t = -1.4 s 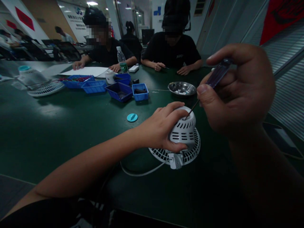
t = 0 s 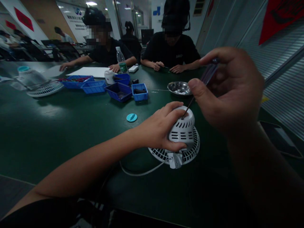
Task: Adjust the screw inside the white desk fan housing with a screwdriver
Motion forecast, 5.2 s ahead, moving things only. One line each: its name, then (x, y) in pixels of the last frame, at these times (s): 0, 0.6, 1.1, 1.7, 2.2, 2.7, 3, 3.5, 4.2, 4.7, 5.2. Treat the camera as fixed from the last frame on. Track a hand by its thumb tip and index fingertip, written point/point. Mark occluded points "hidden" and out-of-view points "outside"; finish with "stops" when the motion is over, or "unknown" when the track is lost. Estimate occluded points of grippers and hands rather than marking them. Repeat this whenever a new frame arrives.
purple-handled screwdriver: (203, 82) (203, 83) (197, 84) (199, 82) (202, 84) (203, 83) (203, 85) (205, 81) (206, 81) (204, 85) (207, 83)
right hand: (186, 87)/(193, 65) (193, 86)/(194, 67) (188, 90)/(185, 58) (187, 91)/(186, 56) (182, 94)/(187, 67) (197, 88)/(191, 55) (187, 90)/(186, 68) (198, 87)/(194, 61) (197, 87)/(191, 59) (186, 93)/(191, 70) (199, 92)/(193, 66)

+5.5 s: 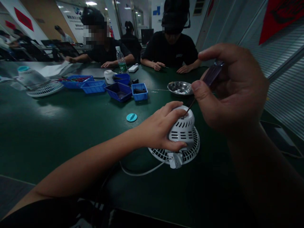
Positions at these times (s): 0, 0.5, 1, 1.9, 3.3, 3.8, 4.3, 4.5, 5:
purple-handled screwdriver: (207, 82) (207, 82) (209, 82) (219, 81) (214, 88) (233, 78) (198, 106) (196, 113) (196, 114)
left hand: (186, 153)/(188, 114) (186, 151)/(188, 114) (185, 151)/(187, 116) (184, 150)/(183, 117) (133, 118)/(129, 118) (135, 118)/(136, 117) (135, 118)/(136, 112) (136, 118)/(135, 113) (133, 118)/(132, 117)
right hand: (189, 90)/(193, 60) (190, 87)/(193, 59) (194, 93)/(196, 60) (205, 88)/(212, 61) (198, 94)/(202, 69) (214, 79)/(212, 68) (182, 114)/(179, 103) (181, 126)/(177, 108) (180, 128)/(175, 111)

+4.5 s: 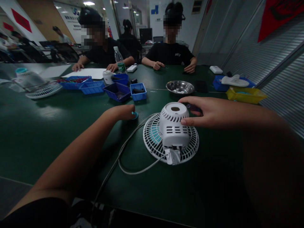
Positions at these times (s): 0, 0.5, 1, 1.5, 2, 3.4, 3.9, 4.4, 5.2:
white desk fan: (173, 133) (173, 133) (172, 138) (174, 138) (175, 138) (175, 140) stops
purple-handled screwdriver: (193, 109) (194, 111) (193, 115) stops
round turquoise knob: (134, 115) (134, 116) (137, 112) (160, 101) (173, 111) (176, 113) stops
left hand: (134, 116)/(133, 111) (132, 116)/(130, 116) (135, 114)/(135, 113) (157, 102)/(160, 99) (168, 111)/(173, 109) (170, 110)/(182, 112) (168, 110)/(181, 112) (167, 110)/(181, 111) (170, 111)/(179, 110)
right hand: (179, 122)/(175, 105) (177, 124)/(173, 108) (175, 129)/(176, 114) (177, 130)/(175, 114) (177, 130)/(174, 115) (173, 130)/(173, 112) stops

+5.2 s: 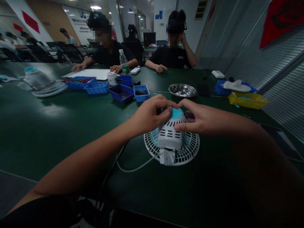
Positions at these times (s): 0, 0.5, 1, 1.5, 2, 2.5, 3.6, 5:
round turquoise knob: (175, 113) (175, 113) (174, 112) (173, 113) (173, 113) (173, 113) (173, 113) (170, 110)
left hand: (169, 111)/(178, 110) (172, 110)/(178, 109) (173, 110)/(179, 108) (169, 111)/(180, 109) (171, 113)/(179, 108) (168, 111)/(179, 110) (177, 113)/(175, 108) (180, 108)/(170, 110)

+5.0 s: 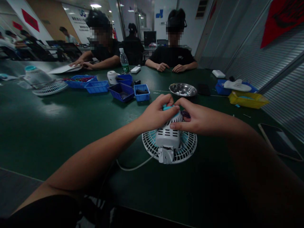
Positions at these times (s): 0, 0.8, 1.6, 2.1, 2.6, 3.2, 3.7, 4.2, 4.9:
left hand: (179, 108)/(169, 109) (163, 110)/(177, 111) (167, 110)/(176, 112) (166, 111)/(175, 112) (166, 114)/(170, 109) (170, 112)/(168, 112) (170, 112)/(168, 111) (175, 116)/(178, 110) (174, 120)/(176, 109)

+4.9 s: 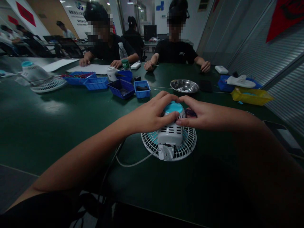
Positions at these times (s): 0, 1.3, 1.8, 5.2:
white desk fan: (170, 131) (176, 133) (172, 131) (127, 112)
purple-handled screwdriver: (190, 113) (199, 119) (193, 120) (190, 117)
left hand: (178, 114)/(180, 103) (182, 161)/(175, 126) (162, 147)/(156, 111) (114, 117)/(106, 107)
right hand: (175, 124)/(172, 107) (184, 129)/(181, 114) (179, 132)/(176, 118) (170, 127)/(177, 126)

